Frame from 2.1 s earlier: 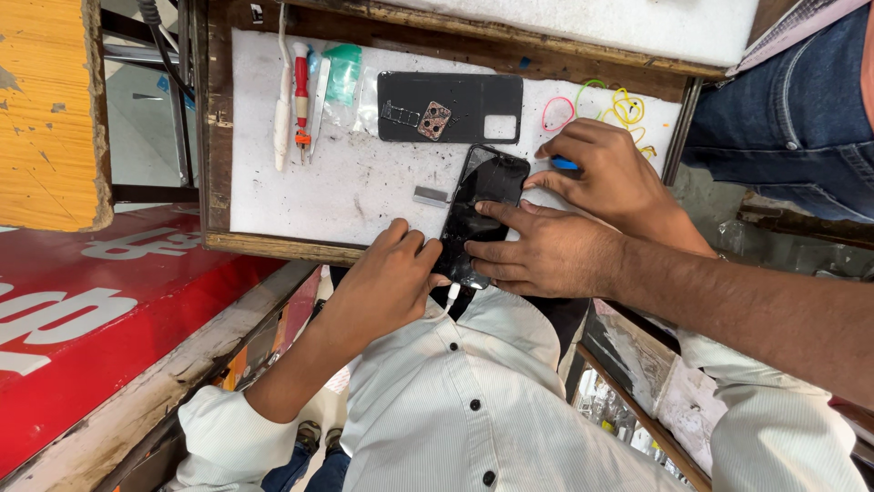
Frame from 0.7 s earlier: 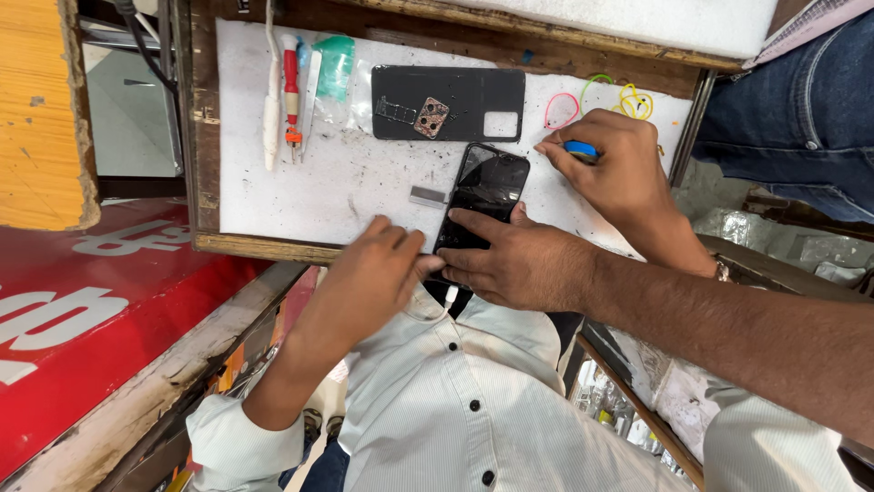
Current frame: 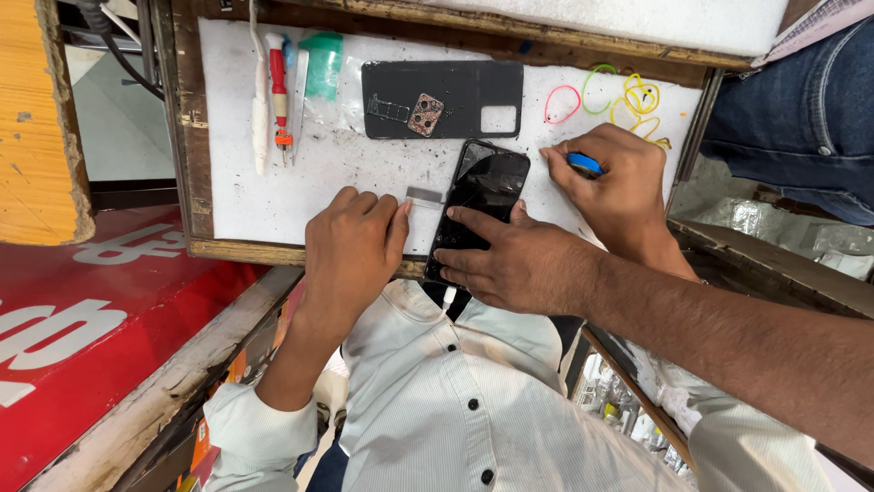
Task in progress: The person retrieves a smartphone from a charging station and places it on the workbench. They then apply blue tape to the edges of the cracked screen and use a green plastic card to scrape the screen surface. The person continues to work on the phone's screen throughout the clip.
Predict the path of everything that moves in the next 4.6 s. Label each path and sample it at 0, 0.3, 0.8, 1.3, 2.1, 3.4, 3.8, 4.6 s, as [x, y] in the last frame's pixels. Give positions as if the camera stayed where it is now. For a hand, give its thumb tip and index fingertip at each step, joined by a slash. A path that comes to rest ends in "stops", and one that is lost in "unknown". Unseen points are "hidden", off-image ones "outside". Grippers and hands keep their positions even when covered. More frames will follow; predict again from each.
blue-handled tool: [583, 163] [583, 169] [603, 175] [595, 127] [577, 115] [605, 161] [612, 146] [607, 140]
left hand: [404, 205]/[391, 221] [410, 199]/[396, 215] [427, 191]/[412, 206] [422, 201]/[413, 215] [420, 215]/[409, 231] [422, 223]/[416, 223] [425, 223]/[423, 212] [418, 224]/[416, 216]
right hand: [547, 154]/[559, 148] [552, 157]/[566, 158] [573, 163]/[587, 165] [494, 277]/[442, 260] [511, 274]/[456, 267] [570, 155]/[585, 153] [504, 209]/[484, 191] [510, 265]/[442, 259]

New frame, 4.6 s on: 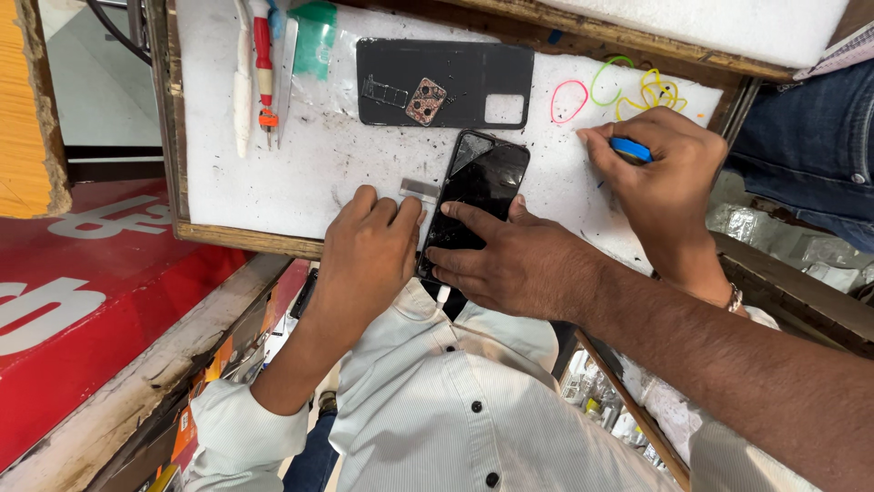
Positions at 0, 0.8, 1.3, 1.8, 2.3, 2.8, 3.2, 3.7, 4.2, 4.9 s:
blue-handled tool: [628, 148] [620, 135] [584, 122] [562, 127] [538, 123] [542, 146] [569, 154] [588, 168] [587, 139] [548, 143]
left hand: [414, 226]/[412, 219] [414, 221]/[404, 228] [402, 237]/[389, 243] [389, 256]/[376, 256] [373, 260]/[357, 260] [360, 218]/[345, 233] [366, 207]/[351, 227] [383, 208]/[367, 226] [372, 198]/[362, 218] [340, 207]/[332, 211]
right hand: [511, 275]/[438, 264] [497, 289]/[442, 267] [482, 285]/[421, 265] [481, 281]/[415, 268] [459, 286]/[404, 267] [459, 288]/[398, 270] [471, 280]/[405, 263] [483, 281]/[412, 266] [480, 265]/[405, 258] [455, 276]/[383, 266]

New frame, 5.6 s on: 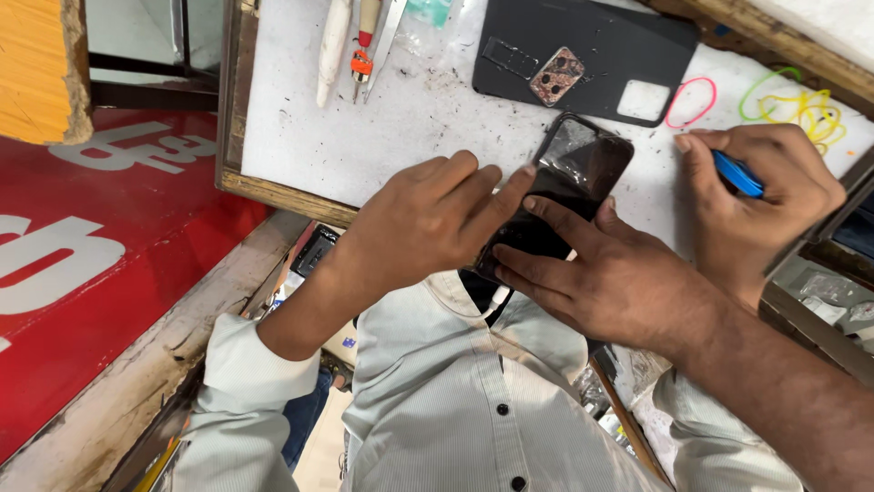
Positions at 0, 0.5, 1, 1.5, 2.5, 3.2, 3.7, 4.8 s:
blue-handled tool: [735, 174] [725, 167] [726, 167] [726, 169] [727, 170] [729, 170] [731, 174] [717, 183]
small metal razor blade: [508, 181] [515, 180] [514, 184] [513, 177] [522, 177] [506, 176] [513, 130] [513, 130]
left hand: [478, 198]/[521, 167] [508, 175]/[505, 161] [513, 179]/[507, 170] [514, 178]/[514, 163] [525, 201]/[524, 177] [512, 182]/[505, 159] [480, 184]/[468, 182] [476, 215]/[448, 241]
right hand: [567, 294]/[493, 265] [548, 288]/[496, 256] [538, 288]/[499, 251] [544, 294]/[501, 257] [537, 285]/[515, 258] [555, 284]/[500, 261] [578, 285]/[500, 258] [569, 288]/[497, 264]

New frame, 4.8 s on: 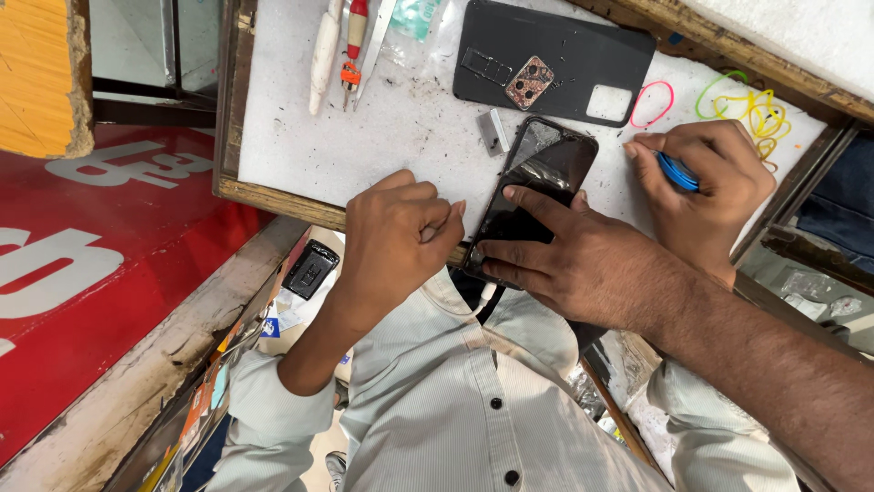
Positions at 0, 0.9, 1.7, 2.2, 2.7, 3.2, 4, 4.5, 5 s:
blue-handled tool: [676, 171] [666, 178] [678, 180] [690, 190] [691, 199] [691, 193] [684, 185] [702, 188] [737, 212]
left hand: [462, 208]/[436, 234] [459, 216]/[438, 237] [449, 211]/[473, 207] [450, 209]/[418, 250] [453, 248]/[414, 290] [405, 205]/[422, 209] [481, 196]/[490, 167] [486, 194]/[487, 149] [508, 232]/[485, 162]
right hand: [551, 276]/[483, 256] [541, 277]/[481, 259] [562, 284]/[495, 272] [539, 310]/[500, 284] [538, 315]/[503, 289] [542, 309]/[503, 278] [539, 315]/[502, 276] [551, 329]/[521, 295] [707, 183]/[721, 175]

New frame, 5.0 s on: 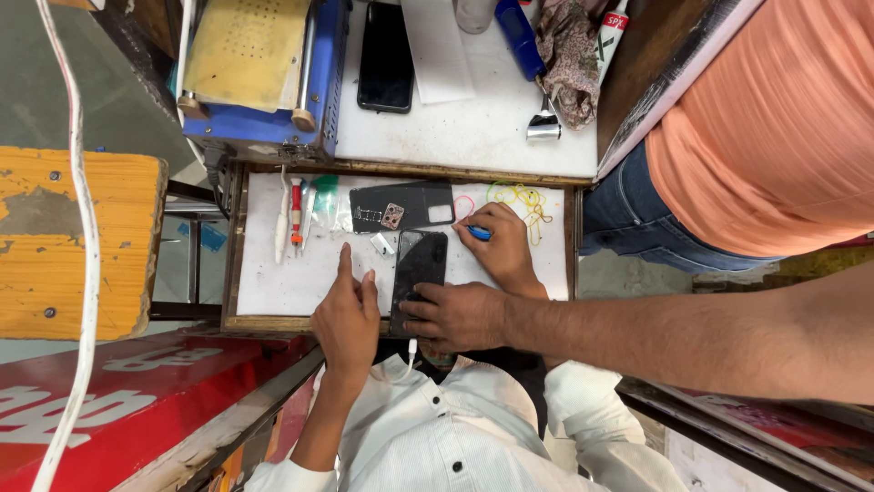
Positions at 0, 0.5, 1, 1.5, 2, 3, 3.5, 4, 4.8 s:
blue-handled tool: [478, 232] [478, 235] [474, 235] [472, 237] [470, 239] [468, 237] [468, 237] [462, 236] [459, 232]
clear plastic sheet: [339, 209] [339, 209] [339, 209] [339, 209] [339, 209] [339, 209] [317, 198] [330, 266] [309, 331]
red screwdriver: [296, 213] [296, 213] [296, 213] [296, 213] [296, 213] [289, 244] [285, 260] [274, 235] [274, 235]
metal tweezers: [309, 216] [309, 216] [309, 216] [309, 216] [309, 216] [301, 255] [296, 275] [295, 268] [292, 256]
left hand: [370, 272]/[349, 243] [334, 258]/[347, 234] [355, 283]/[349, 286] [361, 289]/[351, 304] [349, 295]/[344, 303] [325, 221]/[328, 175] [309, 199]/[296, 193] [330, 255]/[320, 244] [299, 275]/[290, 261]
right hand: [455, 223]/[461, 219] [451, 231]/[463, 235] [451, 232]/[464, 234] [404, 272]/[367, 261] [432, 290]/[424, 286] [445, 349]/[431, 339] [444, 345]/[438, 338] [436, 329]/[416, 329] [436, 316]/[407, 322]

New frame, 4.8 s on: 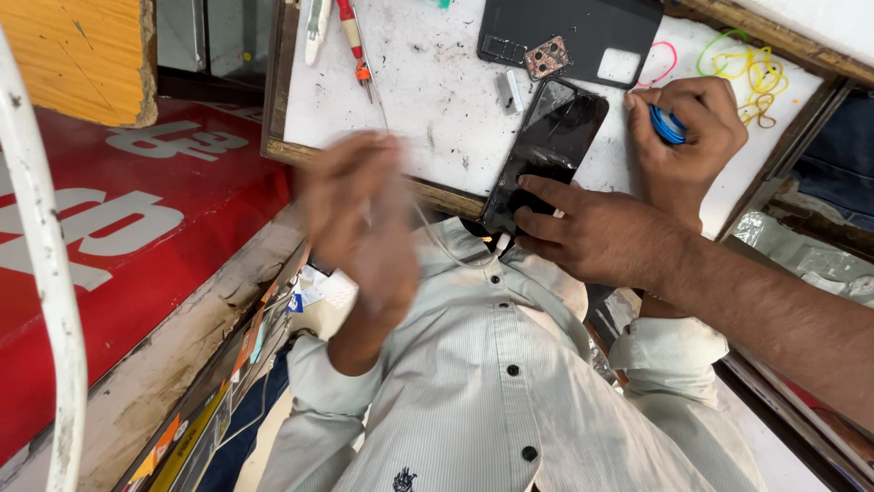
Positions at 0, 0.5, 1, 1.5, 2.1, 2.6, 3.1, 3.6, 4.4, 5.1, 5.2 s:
blue-handled tool: [665, 124] [664, 123] [666, 120] [667, 121] [668, 122] [667, 122] [669, 124] [670, 125] [672, 124] [678, 134] [680, 136]
clear plastic sheet: [389, 205] [575, 250] [515, 122] [535, 142] [539, 144] [559, 178] [538, 157] [539, 159] [539, 156] hidden hidden
left hand: [420, 155]/[411, 127] [550, 196]/[558, 172] [512, 125]/[507, 112] [513, 134]/[518, 107] [523, 125]/[521, 113] [530, 137]/[528, 131] [526, 128]/[522, 115] [528, 131]/[528, 116] [526, 136]/[524, 124] outside outside
right hand: [570, 237]/[525, 230] [551, 245]/[543, 233] [573, 227]/[530, 219] [572, 231]/[531, 220] [572, 239]/[537, 224] [562, 247]/[529, 226] [569, 241]/[528, 227] [560, 242]/[533, 229] [558, 248]/[547, 232] [643, 111]/[672, 91] [647, 113]/[673, 95]

